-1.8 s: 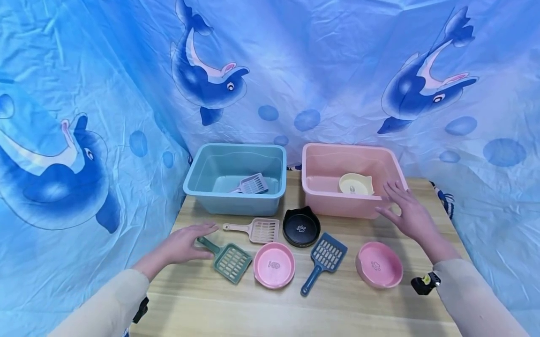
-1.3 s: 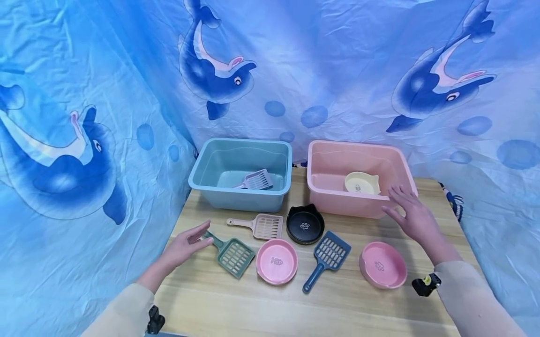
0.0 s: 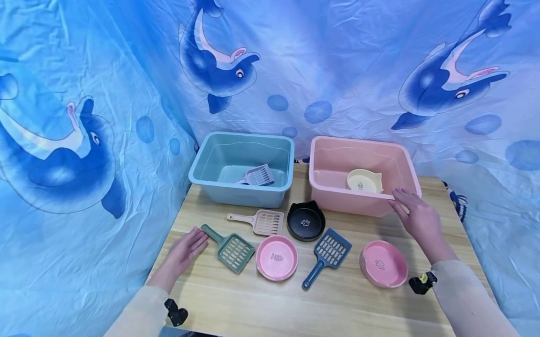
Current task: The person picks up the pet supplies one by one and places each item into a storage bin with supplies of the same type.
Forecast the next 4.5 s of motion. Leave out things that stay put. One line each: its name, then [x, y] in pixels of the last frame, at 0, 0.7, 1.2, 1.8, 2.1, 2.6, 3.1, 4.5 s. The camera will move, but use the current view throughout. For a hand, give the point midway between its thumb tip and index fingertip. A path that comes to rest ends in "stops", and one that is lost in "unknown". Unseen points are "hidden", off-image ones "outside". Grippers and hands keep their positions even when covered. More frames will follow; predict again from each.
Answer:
green litter scoop: [230, 249] [232, 249] [230, 249] [216, 232] [219, 196] [230, 150] [235, 164] [248, 178]
left hand: [190, 230] [204, 226] [202, 225] [192, 200] [194, 160] [203, 116] [211, 138] [205, 158]

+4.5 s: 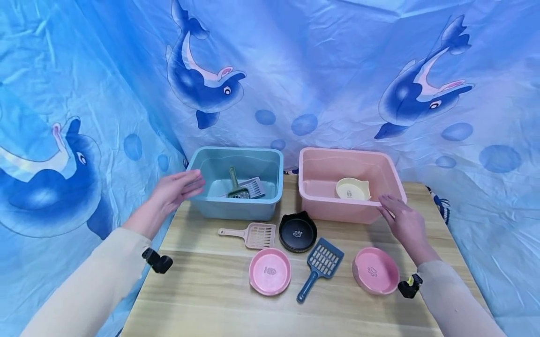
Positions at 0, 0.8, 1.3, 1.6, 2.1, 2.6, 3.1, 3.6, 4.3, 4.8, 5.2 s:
pale pink litter scoop: [254, 235] [254, 235] [254, 235] [254, 235] [254, 235] [254, 235] [254, 235] [254, 233] [255, 231] [250, 229] [240, 216]
left hand: [194, 171] [199, 220] [207, 235] [207, 239] [209, 238] [212, 237] [216, 234] [222, 229] [222, 219] [218, 212] [208, 188]

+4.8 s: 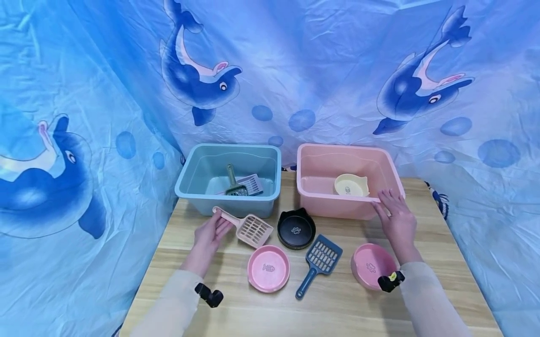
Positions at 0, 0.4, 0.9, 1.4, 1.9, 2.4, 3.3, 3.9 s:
pale pink litter scoop: [248, 227] [238, 214] [236, 166] [242, 173] [256, 186] stops
left hand: [215, 211] [205, 186] [200, 141] [214, 153] [213, 158] [214, 167] [241, 203] [220, 193]

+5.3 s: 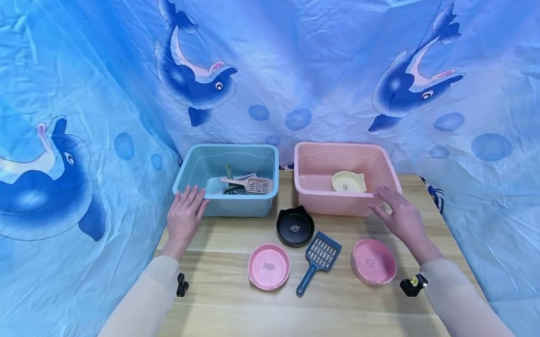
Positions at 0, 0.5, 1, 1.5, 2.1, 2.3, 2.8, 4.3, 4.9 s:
dark blue litter scoop: [319, 259] [319, 259] [319, 259] [319, 259] [319, 259] [319, 257] [320, 259] [260, 149] [234, 178]
right hand: [371, 200] [345, 228] [326, 255] [321, 278] [313, 274] [310, 274] [312, 276] [260, 173] [243, 173]

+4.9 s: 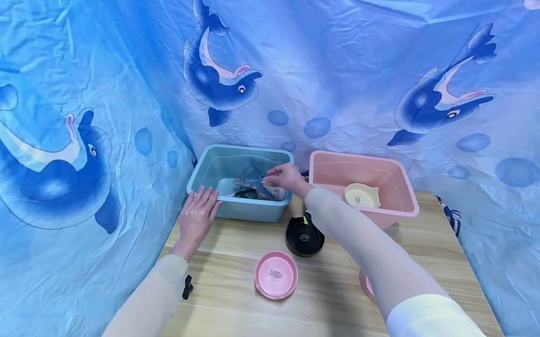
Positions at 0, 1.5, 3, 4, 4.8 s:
dark blue litter scoop: [251, 182] [237, 193] stops
right hand: [260, 177] [365, 205] [395, 258] [411, 258] [401, 268]

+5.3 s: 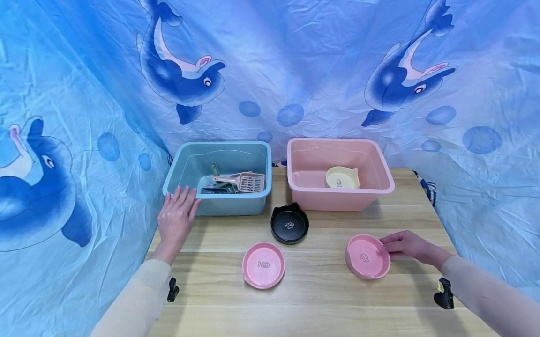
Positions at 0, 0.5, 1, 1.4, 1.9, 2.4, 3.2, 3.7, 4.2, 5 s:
pink paw-print pet bowl: [368, 256] [367, 257] [369, 258] [369, 244] [361, 194] [327, 166] [310, 179] stops
right hand: [380, 248] [379, 248] [380, 248] [380, 232] [368, 180] [334, 152] [320, 167] unknown

